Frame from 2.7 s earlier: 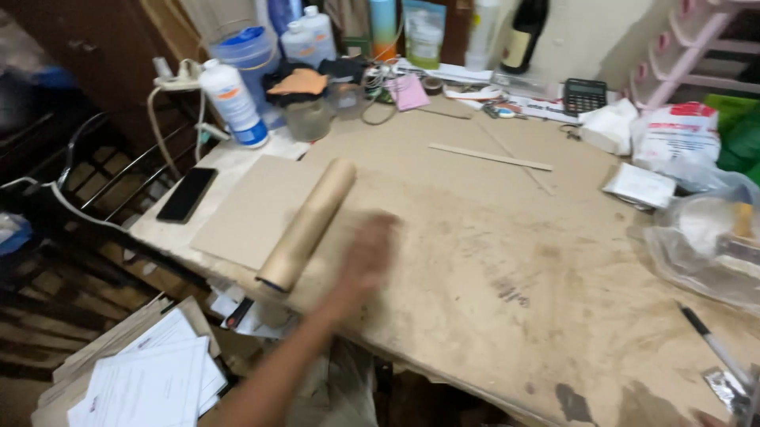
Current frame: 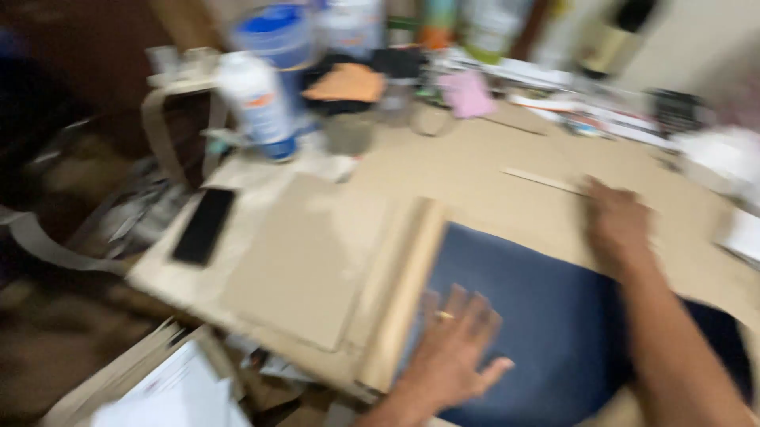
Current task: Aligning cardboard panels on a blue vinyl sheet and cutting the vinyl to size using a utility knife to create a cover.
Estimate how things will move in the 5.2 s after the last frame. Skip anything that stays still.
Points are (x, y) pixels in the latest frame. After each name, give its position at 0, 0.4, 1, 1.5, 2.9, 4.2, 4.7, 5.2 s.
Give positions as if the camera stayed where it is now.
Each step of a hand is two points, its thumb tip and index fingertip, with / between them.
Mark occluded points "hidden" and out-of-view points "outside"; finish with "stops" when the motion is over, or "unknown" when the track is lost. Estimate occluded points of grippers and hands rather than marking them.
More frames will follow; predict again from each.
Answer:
roll of blue vinyl with brown backing: (406, 297) (411, 305) (411, 305) (427, 366) (361, 273) (426, 329) stops
cardboard panel: (306, 259) (306, 259) (308, 260) (480, 230) (627, 377) (608, 375) (592, 373) (577, 379)
narrow cardboard spine strip: (558, 185) (504, 215) (372, 290) (488, 389) outside outside outside outside
left hand: (505, 367)/(500, 324) (314, 283)/(277, 251) (286, 275)/(239, 240) (382, 247)/(382, 241) (359, 324)/(364, 281) (539, 391)/(537, 368) (520, 379)/(514, 341) (512, 375)/(504, 339)
right hand: (596, 211)/(588, 192) (534, 250)/(553, 254) (383, 346)/(405, 296) (505, 326)/(496, 310) outside outside/(689, 413) outside/(692, 409) outside/(684, 417)

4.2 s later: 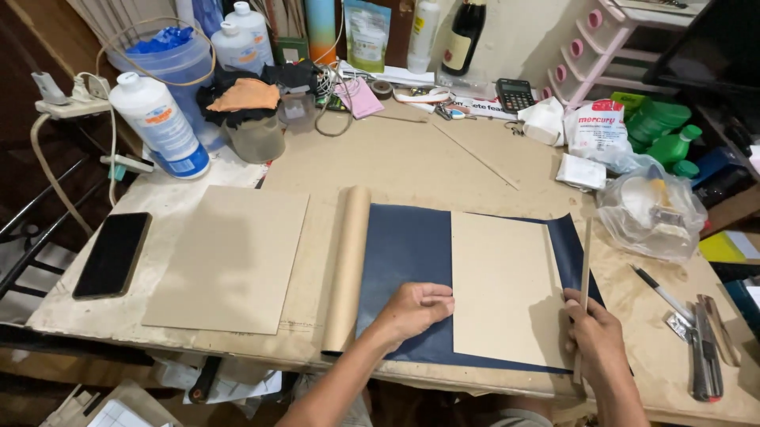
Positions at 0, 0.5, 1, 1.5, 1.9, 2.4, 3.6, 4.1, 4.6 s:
roll of blue vinyl with brown backing: (347, 269) (347, 269) (347, 269) (347, 269) (324, 256) (284, 265) stops
cardboard panel: (506, 288) (494, 289) (485, 298) (491, 300) (402, 287) (354, 282) stops
cardboard panel: hidden hidden hidden hidden (500, 303) (486, 299) (543, 288) stops
narrow cardboard spine strip: (584, 297) (579, 292) (579, 301) (580, 298) (528, 273) (585, 290) (634, 287) stops
left hand: (453, 305)/(451, 294) (436, 298)/(429, 277) (430, 298)/(422, 277) (426, 292)/(424, 279) (369, 280)/(341, 244) (402, 313)/(397, 280) (482, 303)/(481, 284) stops
right hand: (571, 301)/(560, 295) (564, 302)/(561, 292) (562, 309)/(557, 298) (560, 306)/(556, 295) (517, 298)/(516, 288) (572, 316)/(574, 310) (612, 310)/(607, 304) stops

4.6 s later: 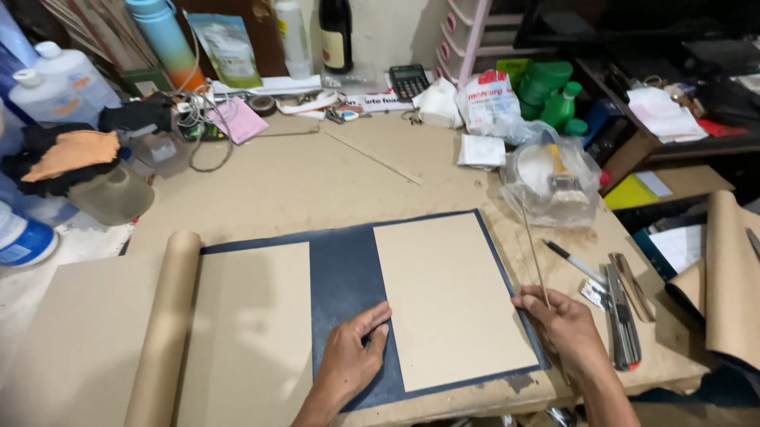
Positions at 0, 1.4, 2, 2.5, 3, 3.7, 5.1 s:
roll of blue vinyl with brown backing: (166, 332) (166, 332) (166, 332) (166, 332) (166, 332) (174, 320) (186, 331)
narrow cardboard spine strip: (539, 270) (538, 272) (537, 273) (540, 273) (538, 273) (537, 279) (392, 320)
left hand: (385, 329)/(387, 304) (382, 330)/(386, 305) (383, 330)/(389, 306) (383, 330)/(389, 306) (382, 326)/(390, 304) (178, 377)/(148, 336) (399, 414)/(398, 323)
right hand: (523, 299)/(519, 290) (520, 300)/(518, 292) (523, 302)/(522, 294) (525, 303)/(524, 295) (519, 301)/(518, 294) (517, 297)/(518, 286) (525, 350)/(531, 336)

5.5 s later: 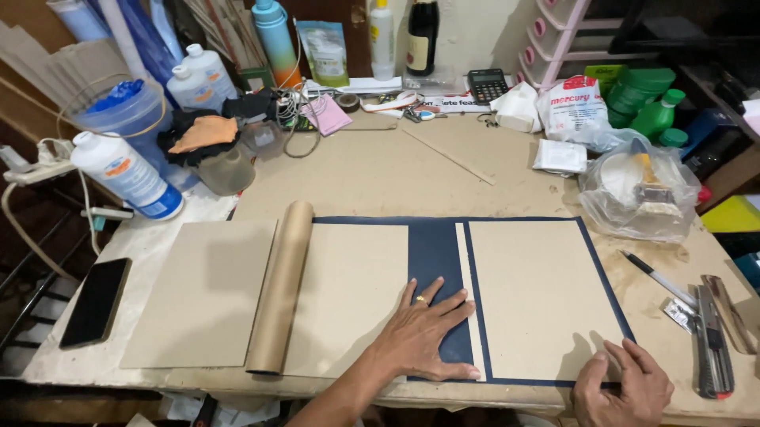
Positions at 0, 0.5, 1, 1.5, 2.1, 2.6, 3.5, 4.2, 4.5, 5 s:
cardboard panel: (347, 297) (347, 297) (347, 297) (347, 297) (347, 297) (348, 293) (372, 290) (395, 290) stops
left hand: (475, 377)/(474, 303) (475, 370)/(474, 299) (477, 378)/(475, 301) (475, 382)/(478, 303) (469, 359)/(467, 288) (318, 339)/(311, 311) (320, 320)/(319, 299) (340, 323)/(338, 303) (339, 328)/(335, 304) (342, 329)/(338, 309)
right hand: (604, 358)/(610, 344) (604, 357)/(604, 345) (606, 355)/(608, 345) (600, 355)/(608, 342) (605, 354)/(605, 343) (429, 414)/(429, 386) (411, 414)/(422, 375) (434, 416)/(441, 383) stops

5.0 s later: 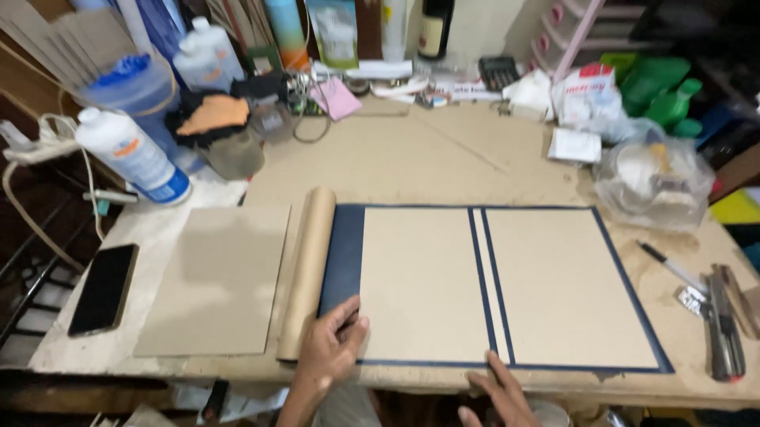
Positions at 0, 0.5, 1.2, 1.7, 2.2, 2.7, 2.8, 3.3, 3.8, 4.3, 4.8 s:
roll of blue vinyl with brown backing: (308, 273) (308, 273) (308, 273) (308, 273) (297, 254) (289, 251) (289, 249) (289, 259) (283, 279) (286, 288) (281, 287)
utility knife: (724, 330) (724, 330) (724, 330) (724, 330) (726, 314) (693, 316) (680, 311) (677, 304) (635, 324) (360, 243) (351, 225)
left hand: (365, 322)/(357, 300) (364, 321)/(355, 298) (354, 365)/(354, 354) (349, 363)/(348, 350) (312, 312)/(304, 289) (298, 293)/(297, 274) (295, 293)/(294, 274) (293, 291)/(295, 275) (314, 260)/(329, 245) (333, 232)/(346, 213) (333, 230)/(347, 206)
right hand: (463, 411)/(468, 376) (462, 411)/(471, 368) (483, 416)/(482, 394) (620, 365)/(626, 358) (734, 348)/(757, 321) (667, 322)/(686, 301) (657, 318)/(678, 294) (655, 315)/(674, 290) (622, 355)/(625, 330) (362, 271)/(371, 237) (353, 246)/(362, 218)

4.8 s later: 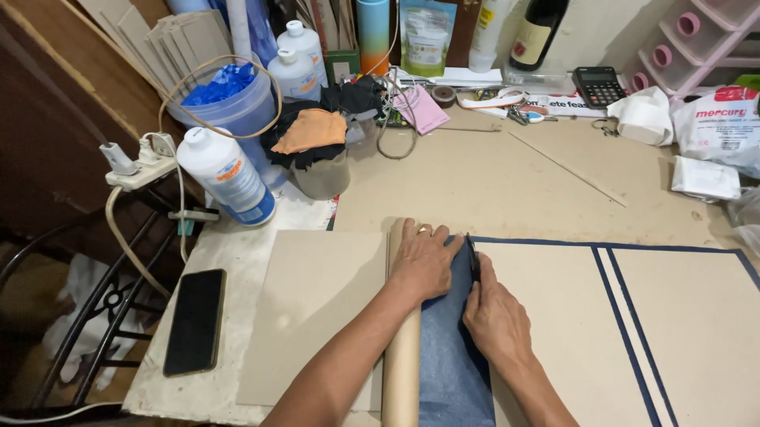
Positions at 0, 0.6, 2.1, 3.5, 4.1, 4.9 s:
roll of blue vinyl with brown backing: (403, 332) (404, 332) (406, 330) (398, 329) (451, 336) (421, 302)
utility knife: (474, 263) (470, 264) (486, 349) hidden outside outside
left hand: (446, 264)/(458, 237) (446, 266)/(460, 236) (444, 263)/(461, 238) (426, 254)/(438, 237) (489, 336)/(485, 311) (449, 258)/(448, 231)
right hand: (476, 287)/(482, 253) (473, 286)/(476, 252) (489, 404)/(495, 351) unknown

